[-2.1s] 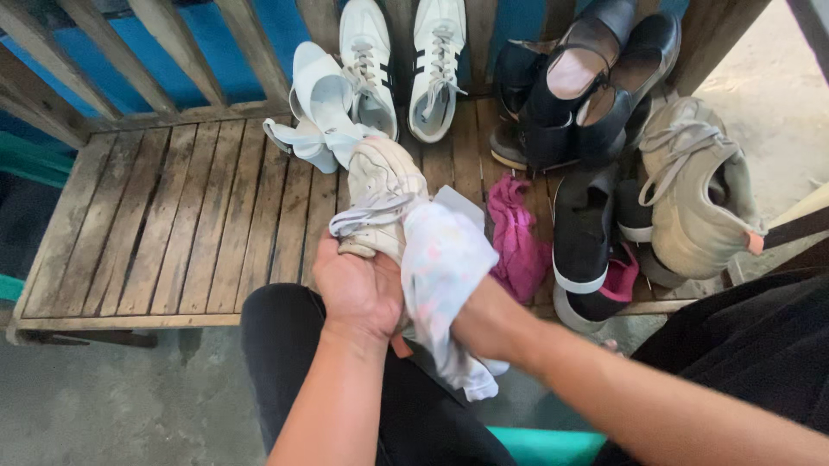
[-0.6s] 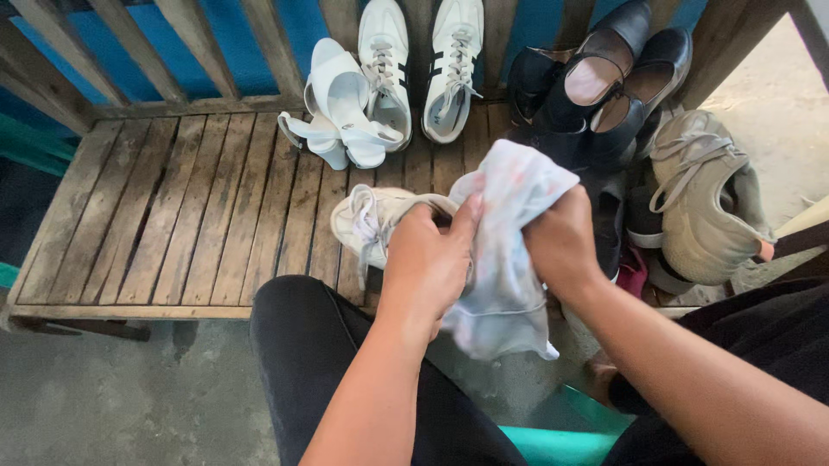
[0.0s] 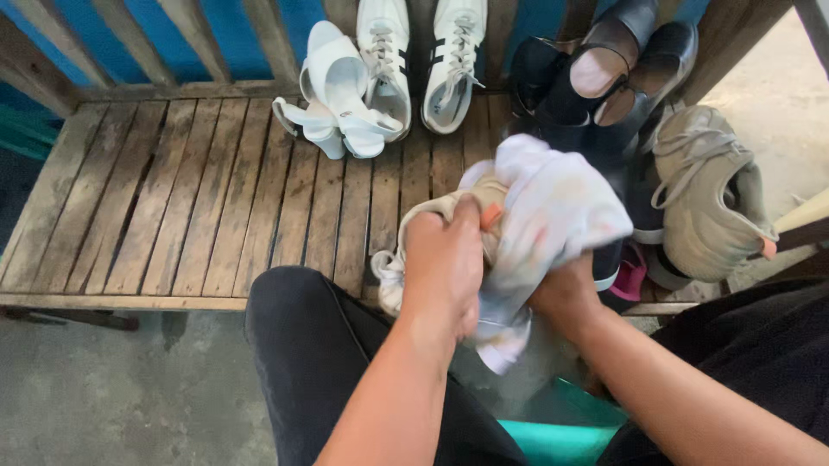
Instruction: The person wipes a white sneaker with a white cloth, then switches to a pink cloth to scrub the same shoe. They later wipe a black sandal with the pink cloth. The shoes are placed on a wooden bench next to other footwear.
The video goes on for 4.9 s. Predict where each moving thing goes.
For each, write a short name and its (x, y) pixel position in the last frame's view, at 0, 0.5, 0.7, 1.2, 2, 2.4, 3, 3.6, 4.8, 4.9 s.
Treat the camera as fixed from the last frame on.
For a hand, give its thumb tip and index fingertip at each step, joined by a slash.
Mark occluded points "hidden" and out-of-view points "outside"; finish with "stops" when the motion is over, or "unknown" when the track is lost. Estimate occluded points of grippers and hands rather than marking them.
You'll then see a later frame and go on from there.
off-white sneaker with orange heel tab: (447, 233) (457, 213) (446, 216) (403, 200) (280, 161) (305, 220) (328, 212) (319, 238) stops
off-white sneaker with orange heel tab: (706, 194) (706, 194) (706, 194) (706, 194) (706, 194) (706, 194) (706, 194) (706, 194) (509, 181) (481, 159)
white cloth with pastel print: (538, 233) (547, 218) (540, 242) (504, 219) (492, 252) (491, 261) (466, 258) (414, 217) (420, 255) (420, 255)
left hand: (468, 197)/(486, 213) (445, 202)/(460, 209) (442, 201)/(442, 210) (437, 181)/(428, 178) (322, 202)/(305, 160) (355, 244)/(320, 207) (383, 249)/(367, 224) (423, 209)/(427, 177) (436, 198)/(419, 188) (398, 203)/(390, 196)
right hand: (503, 252)/(514, 209) (506, 242)/(510, 212) (521, 236)/(520, 218) (485, 251)/(478, 214) (510, 266)/(500, 234) (510, 281)/(500, 245) (488, 273)/(470, 249) (451, 205)/(441, 201) (534, 202)/(532, 176) (552, 181)/(527, 167)

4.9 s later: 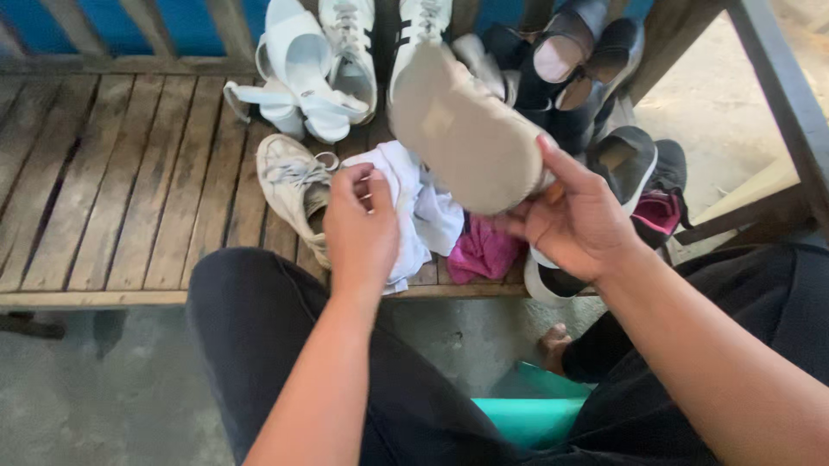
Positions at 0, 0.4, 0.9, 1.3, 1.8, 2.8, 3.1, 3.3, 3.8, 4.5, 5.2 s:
off-white sneaker with orange heel tab: (466, 132) (440, 185) (422, 176) (444, 174) (441, 190) (377, 154) (369, 182) (367, 181) (384, 203) (392, 215) (396, 204)
pink cloth: (484, 249) (484, 249) (484, 249) (484, 249) (484, 249) (480, 225) (485, 226) (516, 155) (486, 159) (463, 213) (538, 208)
left hand: (384, 173)/(375, 168) (348, 189)/(348, 187) (434, 197)/(413, 199) (426, 215)/(390, 177) (469, 193)/(456, 199) (386, 145)/(413, 155) (422, 172)/(434, 185) (438, 203)/(441, 195) (460, 226)/(466, 223) (463, 252)/(470, 233) (447, 223)/(453, 210)
right hand: (536, 149)/(509, 140) (511, 165)/(471, 169) (447, 249)/(450, 226) (466, 217)/(491, 176) (467, 198)/(482, 189) (469, 242)/(499, 183) (507, 202)/(509, 196) (532, 145)/(541, 122) (472, 154)/(490, 137) (465, 218)/(474, 202) (548, 169)/(542, 156)

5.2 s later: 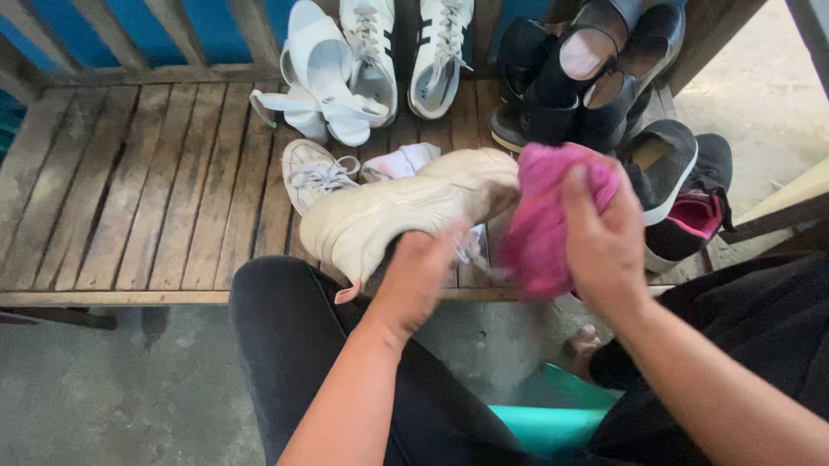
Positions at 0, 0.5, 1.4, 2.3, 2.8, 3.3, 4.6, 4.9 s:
off-white sneaker with orange heel tab: (402, 210) (404, 229) (384, 261) (398, 224) (400, 239) stops
pink cloth: (551, 214) (488, 198) (442, 233) (474, 227) (482, 222) (456, 219) (508, 185) (514, 197)
left hand: (454, 229)/(462, 212) (464, 253)/(469, 265) (448, 292)/(445, 267) (424, 217)/(472, 234) (437, 224)/(477, 236) (464, 267)/(461, 271) (452, 228)/(471, 253) (432, 214)/(477, 236)
right hand: (561, 171)/(555, 154) (491, 231)/(479, 198) (433, 249)/(438, 210) (466, 223)/(471, 196) (486, 225)/(483, 193) (475, 251)/(463, 215) (494, 210)/(490, 182) (500, 201)/(495, 163)

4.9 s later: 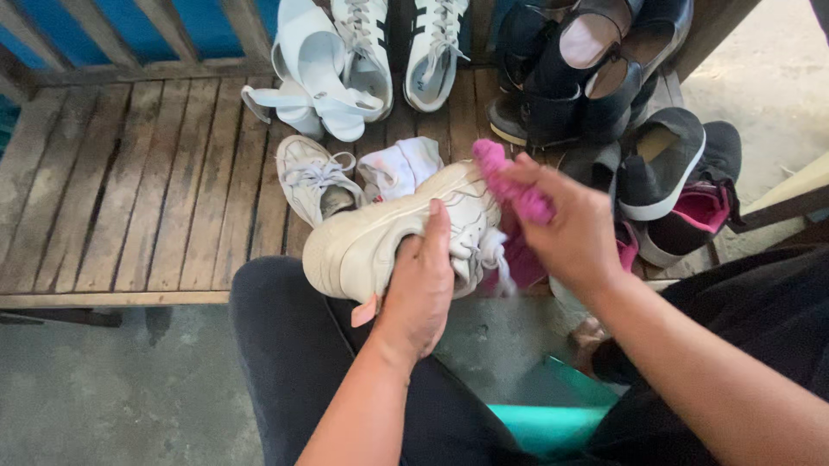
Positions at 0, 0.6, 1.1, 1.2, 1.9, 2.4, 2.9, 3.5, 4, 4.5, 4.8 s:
off-white sneaker with orange heel tab: (399, 236) (418, 232) (406, 246) (402, 244) (420, 242) (438, 251) (446, 262) (442, 263) (460, 261) (463, 262) (440, 257)
pink cloth: (516, 192) (543, 181) (477, 194) (485, 190) (549, 222) (538, 199) (485, 205) (498, 197) (539, 178) (528, 177) (537, 180)
left hand: (429, 209)/(476, 231) (398, 202)/(459, 212) (405, 217)/(441, 213) (411, 217)/(451, 220) (475, 236)/(490, 262) (444, 223)/(483, 221) (444, 213)/(473, 211) (428, 223)/(461, 205) (448, 226)/(484, 209) (458, 226)/(496, 204) (459, 219)/(496, 208)
right hand: (501, 195)/(495, 156) (537, 164)/(540, 143) (464, 211)/(454, 184) (475, 198)/(466, 171) (539, 161)/(539, 152) (524, 183)/(518, 160) (488, 225)/(476, 195) (487, 198)/(482, 162) (547, 180)/(535, 161) (525, 199)/(516, 180) (543, 187)/(544, 154)

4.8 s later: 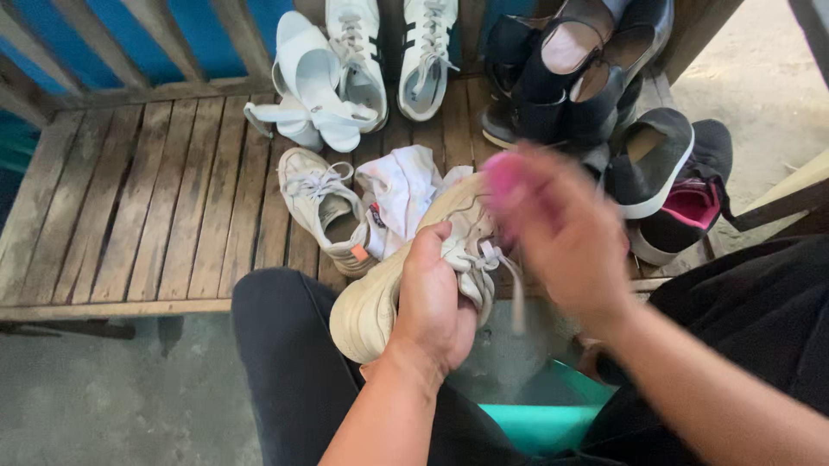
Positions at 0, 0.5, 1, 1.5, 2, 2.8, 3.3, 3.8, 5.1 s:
off-white sneaker with orange heel tab: (427, 265) (407, 271) (405, 269) (402, 276) (401, 271) (420, 268) (431, 251) (444, 258) (450, 217)
pink cloth: (513, 188) (471, 215) (479, 211) (451, 243) (490, 225) (524, 189) (556, 201) (534, 187) (490, 207)
left hand: (444, 228)/(479, 216) (447, 225)/(485, 220) (435, 214)/(490, 201) (405, 219)/(475, 224) (417, 210)/(496, 209) (485, 289)/(479, 251) (496, 282)/(501, 237) (490, 271)/(494, 265) (415, 221)/(427, 210)
right hand: (519, 194)/(518, 163) (499, 223)/(493, 189) (502, 220)/(500, 194) (459, 259)/(452, 240) (506, 222)/(504, 188) (518, 190)/(519, 162) (548, 183)/(548, 156) (543, 170)/(540, 147) (486, 219)/(504, 204)

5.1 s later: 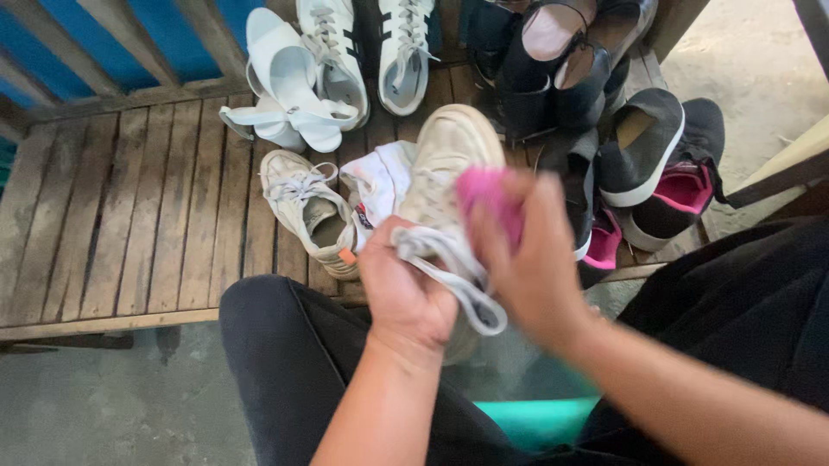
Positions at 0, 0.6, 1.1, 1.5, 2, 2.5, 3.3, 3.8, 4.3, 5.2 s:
off-white sneaker with orange heel tab: (447, 214) (464, 249) (464, 268) (468, 253) (468, 240) (473, 231) (456, 224) (429, 251) (409, 249) (405, 246)
pink cloth: (488, 203) (512, 177) (511, 177) (504, 230) (500, 236) (522, 217) (487, 223) (499, 195) (493, 181) (466, 201)
left hand: (411, 217)/(424, 206) (420, 240)/(432, 230) (421, 252)/(432, 248) (422, 244)/(444, 237) (415, 228)/(431, 226) (442, 235)/(469, 213) (454, 220)/(467, 228) (447, 219)/(497, 221) (494, 248)/(506, 238) (490, 270)/(493, 237)
right hand: (484, 216)/(504, 200) (497, 181)/(515, 173) (499, 189)/(515, 178) (499, 240)/(516, 218) (497, 244)/(517, 229) (520, 223)/(538, 209) (485, 261)/(502, 223) (494, 200)/(507, 183) (498, 202)/(508, 185) (487, 231)/(484, 207)

